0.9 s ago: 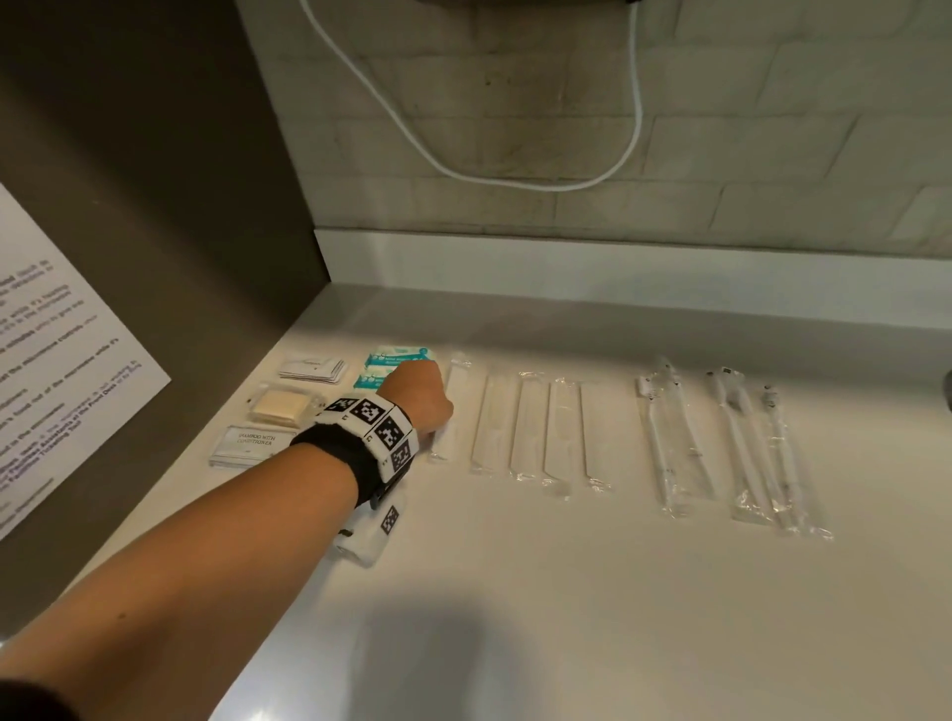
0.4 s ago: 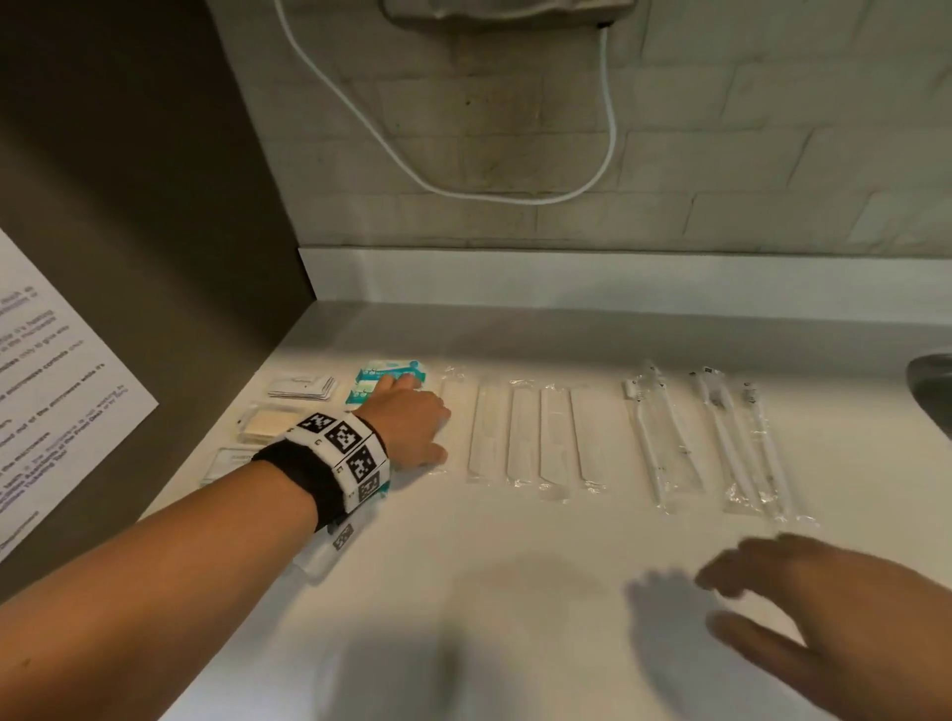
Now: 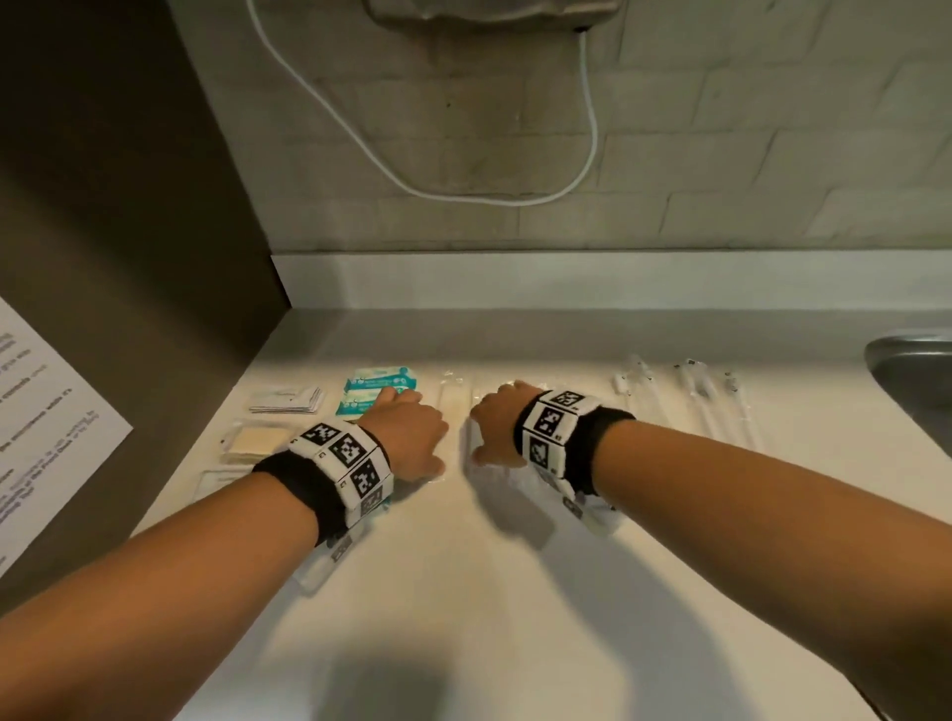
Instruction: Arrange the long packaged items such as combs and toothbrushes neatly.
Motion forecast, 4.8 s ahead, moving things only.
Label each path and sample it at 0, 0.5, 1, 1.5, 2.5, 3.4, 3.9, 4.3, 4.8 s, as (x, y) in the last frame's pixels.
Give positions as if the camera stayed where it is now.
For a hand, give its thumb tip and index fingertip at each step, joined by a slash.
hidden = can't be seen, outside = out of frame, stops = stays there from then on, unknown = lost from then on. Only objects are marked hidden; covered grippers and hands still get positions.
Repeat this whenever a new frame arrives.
wrapped white toothbrush: (650, 392) (650, 392) (650, 392) (650, 392) (650, 392) (650, 392) (693, 418) (650, 437) (649, 441)
wrapped white toothbrush: (625, 394) (625, 394) (625, 394) (625, 394) (625, 394) (674, 435) (690, 415) (714, 436) (707, 445)
left hand: (445, 461)/(431, 445) (445, 465)/(429, 450) (444, 467)/(435, 446) (520, 461)/(513, 424) (553, 467)/(546, 432) (579, 434)/(579, 411) (668, 459)/(644, 449) (641, 446)/(643, 401) (642, 456)/(649, 423)
right hand: (470, 457)/(483, 430) (464, 464)/(476, 436) (457, 460)/(470, 444) (542, 459)/(547, 432) (584, 450)/(583, 429) (630, 420)/(634, 400) (674, 469)/(702, 457) (708, 467)/(705, 435) (708, 487)/(711, 479)

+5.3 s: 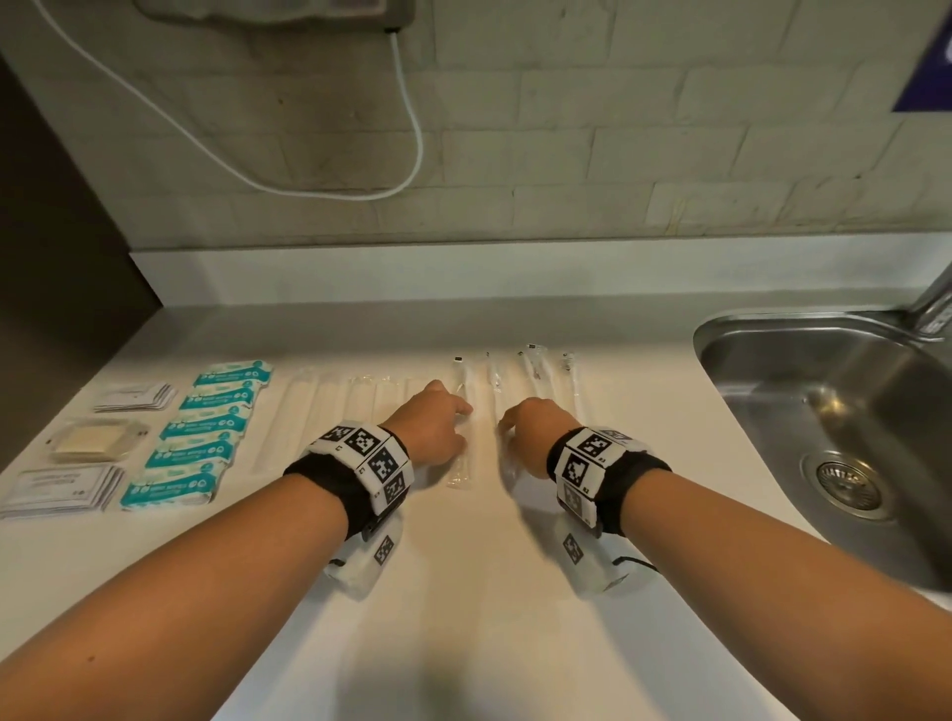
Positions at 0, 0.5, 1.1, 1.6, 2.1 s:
wrapped white toothbrush: (461, 419) (466, 382) stops
wrapped white toothbrush: (498, 404) (500, 389) (502, 369) stops
wrapped white toothbrush: (573, 387) (576, 404) (612, 408) stops
wrapped white toothbrush: (546, 375) (558, 412) (575, 416) stops
left hand: (462, 436)/(469, 405) (554, 399)/(568, 384) (590, 436)/(590, 402) (576, 442)/(584, 407) (577, 438)/(585, 405)
right hand: (517, 450)/(507, 435) (588, 397)/(570, 393) (610, 415)/(617, 395) (630, 407)/(629, 397) (633, 409)/(639, 406)

